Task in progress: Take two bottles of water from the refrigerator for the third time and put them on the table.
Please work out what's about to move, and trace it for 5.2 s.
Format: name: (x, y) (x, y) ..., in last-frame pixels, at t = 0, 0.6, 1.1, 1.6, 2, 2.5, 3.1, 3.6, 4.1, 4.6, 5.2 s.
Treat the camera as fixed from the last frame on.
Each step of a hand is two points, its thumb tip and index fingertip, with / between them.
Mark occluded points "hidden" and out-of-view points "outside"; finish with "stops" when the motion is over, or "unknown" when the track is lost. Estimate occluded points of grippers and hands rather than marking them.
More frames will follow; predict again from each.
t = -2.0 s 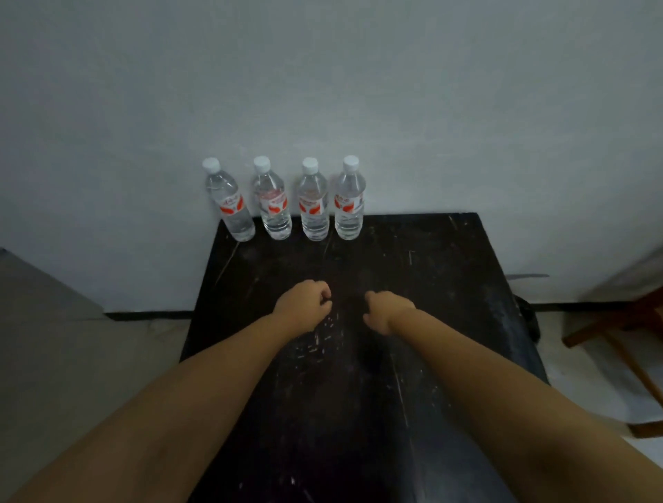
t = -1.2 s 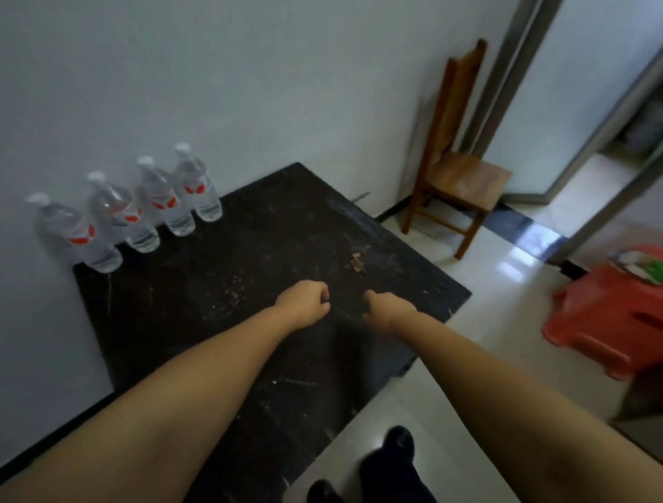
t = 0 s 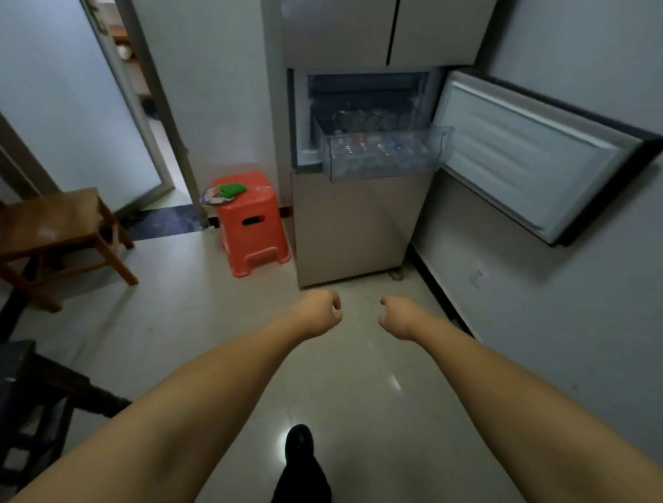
clear water bottle with red and white label: hidden (349, 122) (349, 122) (349, 122) (348, 121) (351, 124) (354, 138) (355, 140) (379, 112) (399, 112) (342, 159)
clear water bottle with red and white label: hidden (365, 122) (365, 122) (365, 122) (364, 120) (365, 124) (369, 138) (372, 140) (395, 120) (418, 117) (375, 155)
left hand: (339, 309)/(337, 305) (356, 206)/(354, 208) (385, 132)/(386, 136) (365, 121)/(362, 125) (361, 119)/(336, 125) (361, 127)/(342, 131) (364, 127)/(337, 132) (363, 125)/(350, 134) (381, 92)/(385, 104) (404, 89)/(403, 105) (351, 137)/(340, 151)
right hand: (382, 314)/(384, 300) (384, 207)/(389, 204) (397, 133)/(395, 133) (380, 116)/(381, 115) (362, 116)/(371, 114) (368, 123)/(372, 122) (366, 124)/(374, 134) (366, 118)/(372, 133) (389, 97)/(386, 112) (414, 92)/(406, 109) (369, 139)/(370, 152)

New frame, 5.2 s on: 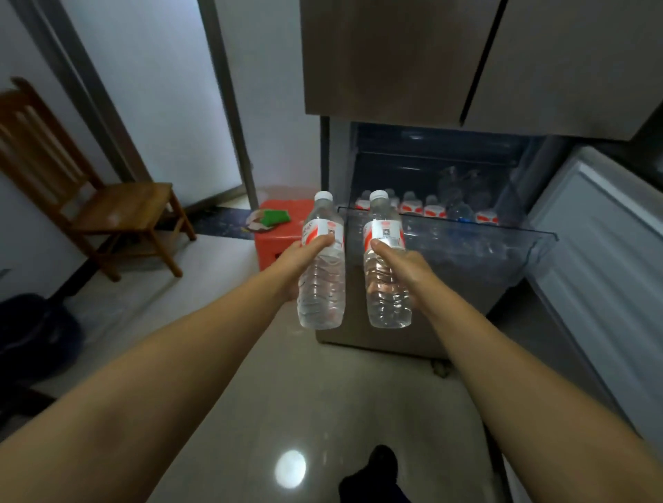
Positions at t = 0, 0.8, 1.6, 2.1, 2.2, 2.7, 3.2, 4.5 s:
clear water bottle with red and white label: (322, 263) outside outside outside outside outside outside outside
clear water bottle with red and white label: (385, 261) (153, 410) outside outside outside outside outside outside
left hand: (336, 240)/(327, 248) (55, 498)/outside outside outside outside outside outside outside
right hand: (366, 246)/(373, 259) (120, 431)/(151, 388) outside outside outside outside outside outside

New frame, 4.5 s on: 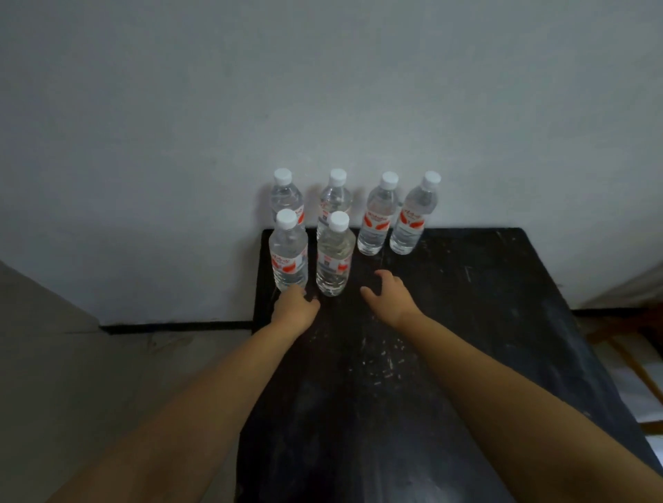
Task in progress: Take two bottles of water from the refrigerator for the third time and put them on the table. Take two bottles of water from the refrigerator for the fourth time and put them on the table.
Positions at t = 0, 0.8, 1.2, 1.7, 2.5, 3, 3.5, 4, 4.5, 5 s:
left hand: (318, 301)/(310, 295) outside outside unknown
right hand: (361, 288)/(377, 269) outside outside unknown

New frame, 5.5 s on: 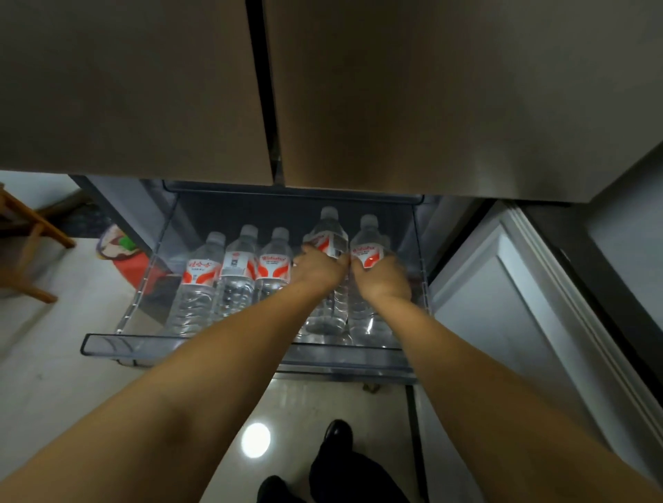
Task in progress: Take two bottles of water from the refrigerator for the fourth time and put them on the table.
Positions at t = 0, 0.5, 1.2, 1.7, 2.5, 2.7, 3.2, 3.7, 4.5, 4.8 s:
clear water bottle with red and white label: (327, 272) (299, 277) (213, 404) outside hidden hidden hidden hidden hidden hidden
clear water bottle with red and white label: (371, 280) (370, 280) (309, 402) outside hidden hidden hidden hidden hidden hidden
left hand: (348, 252)/(301, 243) (312, 244)/(316, 263) (226, 379)/(247, 369) outside unknown
right hand: (350, 255)/(381, 261) (360, 234)/(356, 257) (263, 375)/(294, 343) outside unknown

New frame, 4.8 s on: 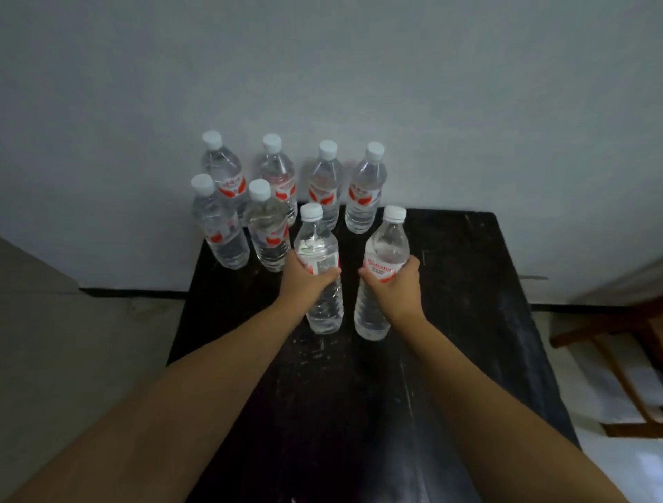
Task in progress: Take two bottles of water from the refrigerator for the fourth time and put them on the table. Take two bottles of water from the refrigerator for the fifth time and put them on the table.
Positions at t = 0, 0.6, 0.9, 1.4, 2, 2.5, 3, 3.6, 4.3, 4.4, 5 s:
clear water bottle with red and white label: (319, 271) (321, 222) (321, 226) (323, 231) (323, 231) hidden hidden hidden hidden hidden hidden
clear water bottle with red and white label: (381, 275) (368, 228) (368, 229) (370, 231) (370, 231) hidden hidden hidden hidden hidden hidden
left hand: (340, 272)/(311, 251) (339, 233)/(313, 209) (335, 244)/(303, 224) (336, 331)/(325, 304) outside outside unknown
right hand: (361, 271)/(396, 255) (350, 234)/(380, 214) (352, 246)/(386, 222) (378, 333)/(384, 329) outside outside unknown

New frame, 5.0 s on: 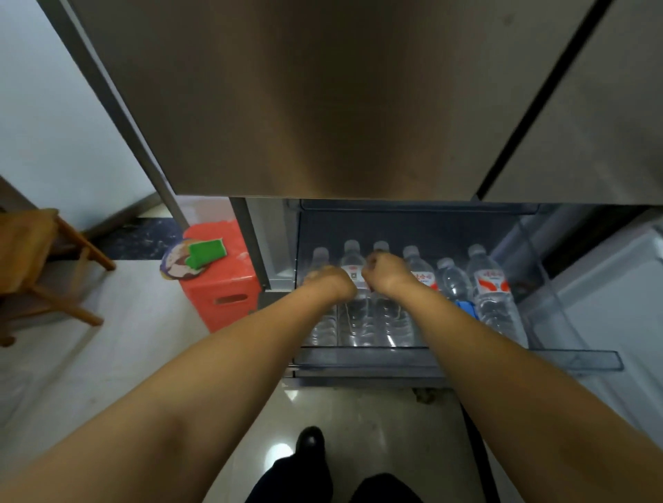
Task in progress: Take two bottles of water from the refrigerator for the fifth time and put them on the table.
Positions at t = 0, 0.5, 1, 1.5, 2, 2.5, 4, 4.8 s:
clear water bottle with red and white label: (321, 297) (319, 297) (320, 298) (327, 293) (355, 282) (384, 283) outside hidden
clear water bottle with red and white label: (355, 294) (353, 296) (354, 299) (372, 294) (426, 281) (454, 282) outside hidden
left hand: (345, 287)/(327, 268) (333, 303)/(310, 284) (334, 292)/(321, 289) (335, 299)/(306, 268) (361, 261)/(357, 269) (391, 240)/(411, 261) outside unknown
right hand: (366, 268)/(366, 269) (333, 264)/(349, 266) (347, 268)/(356, 266) (380, 266)/(384, 261) (438, 249)/(418, 260) (443, 234)/(415, 252) outside unknown

